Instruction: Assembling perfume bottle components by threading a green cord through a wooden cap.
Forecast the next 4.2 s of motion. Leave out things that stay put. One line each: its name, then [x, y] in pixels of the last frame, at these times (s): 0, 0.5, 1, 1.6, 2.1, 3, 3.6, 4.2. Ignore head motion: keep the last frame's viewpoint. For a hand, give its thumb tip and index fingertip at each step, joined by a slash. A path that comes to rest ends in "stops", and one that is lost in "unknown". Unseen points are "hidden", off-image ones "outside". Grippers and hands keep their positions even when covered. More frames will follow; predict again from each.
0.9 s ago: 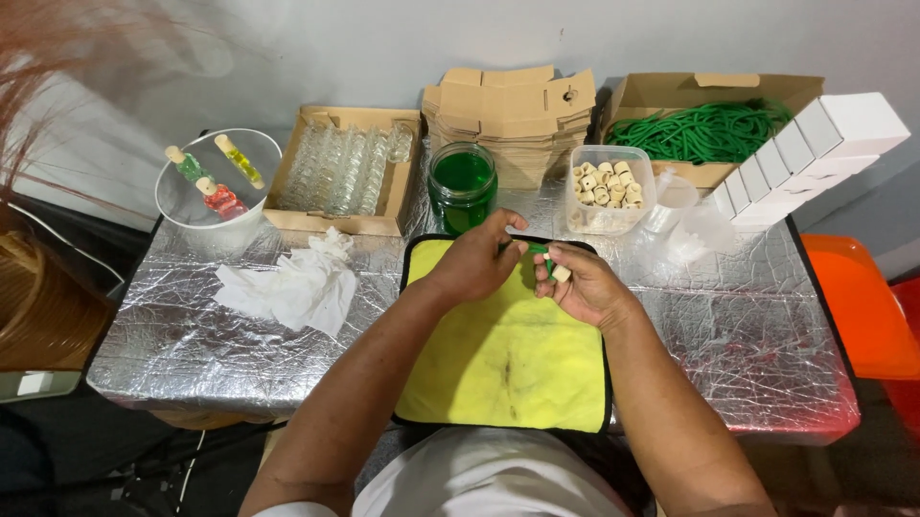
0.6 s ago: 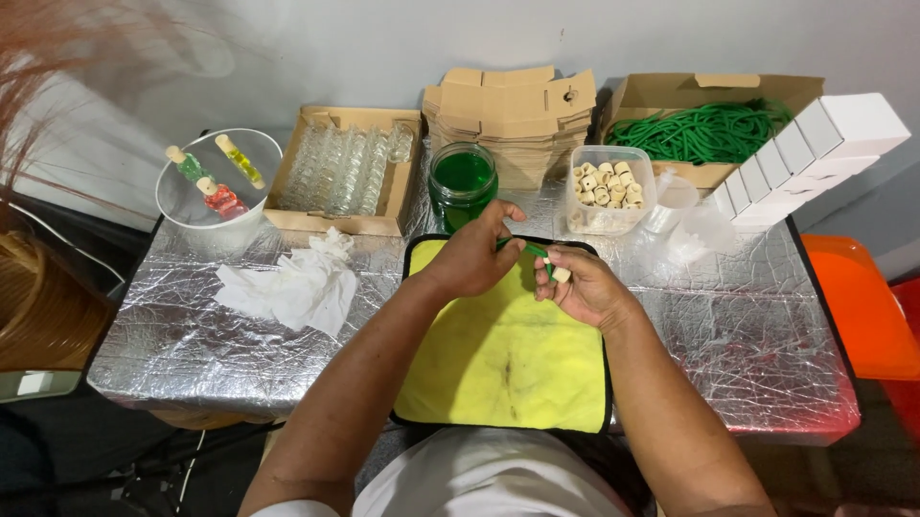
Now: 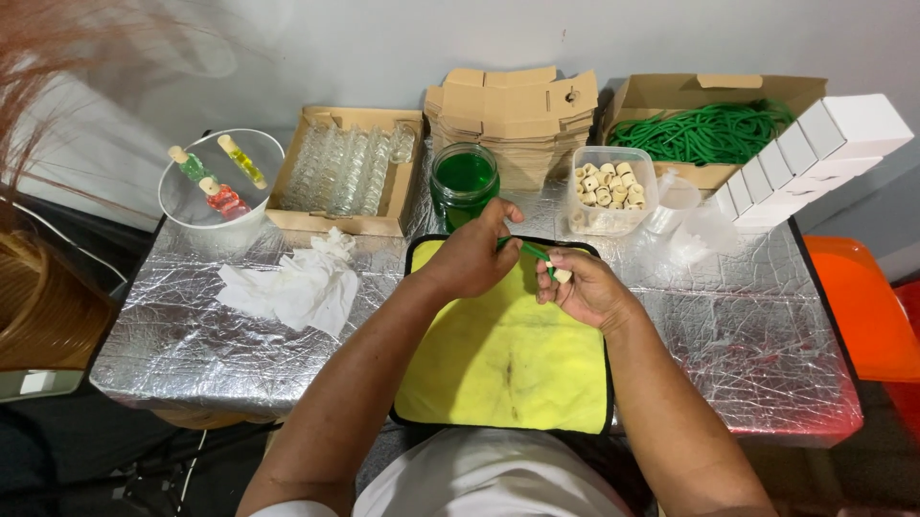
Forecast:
wooden bottle cap: [562, 276] [561, 259] [562, 232] [545, 237] stops
green cord: [533, 250] [526, 270] [544, 282] [551, 300] [548, 298] [542, 297] stops
small glass bottle of green perfume: hidden [489, 249] [489, 249] [495, 247] [523, 249] stops
left hand: [513, 247]/[514, 221] [509, 283]/[509, 279] [523, 297]/[515, 287] [507, 260]/[491, 240] [534, 262]/[530, 248] [528, 256]/[530, 250] [530, 245]/[534, 247] [549, 276]/[540, 253]
right hand: [553, 259]/[540, 264] [557, 274]/[536, 251] [556, 246]/[545, 240] [559, 241]/[548, 227] [556, 242]/[546, 229] [548, 246]/[546, 229] stops

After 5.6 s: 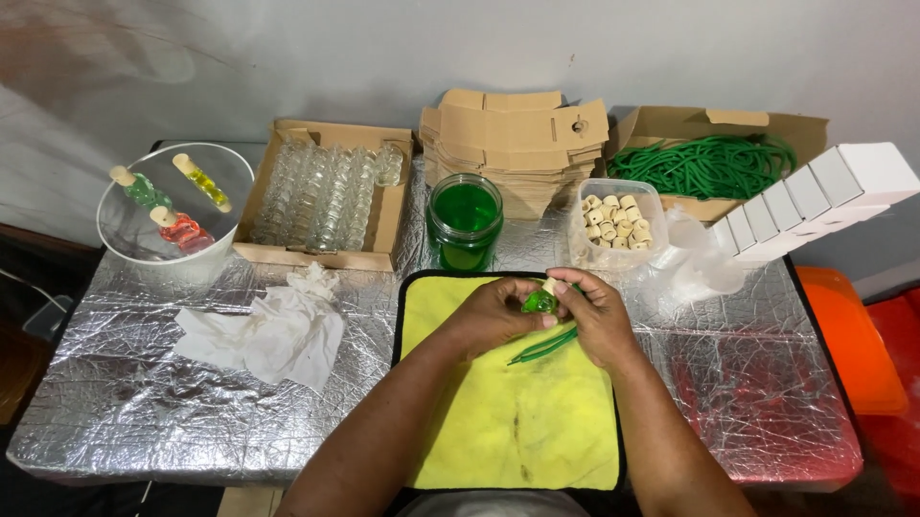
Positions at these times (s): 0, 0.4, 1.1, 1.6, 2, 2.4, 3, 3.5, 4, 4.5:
wooden bottle cap: [552, 286] [552, 285] [552, 287] [553, 286] [551, 288] [551, 289] [548, 291] [532, 263] [544, 272] [568, 294]
green cord: [552, 343] [552, 342] [552, 343] [552, 344] [552, 343] [553, 342] [552, 343] [600, 270] [591, 316] [584, 301]
left hand: [565, 327]/[550, 299] [545, 313]/[533, 287] [547, 317]/[525, 302] [551, 317]/[532, 287] [563, 330]/[542, 302] [551, 322]/[537, 297] [544, 315]/[541, 303] [535, 286]/[529, 273] [537, 295]/[530, 279] [566, 321]/[557, 293]
right hand: [557, 284]/[549, 270] [556, 286]/[550, 272] [556, 287]/[550, 274] [559, 286]/[552, 272] [556, 287]/[550, 274] [556, 288]/[549, 275] [557, 289]/[554, 263] [650, 282]/[642, 266] [622, 342]/[618, 333] [568, 308]/[568, 279]

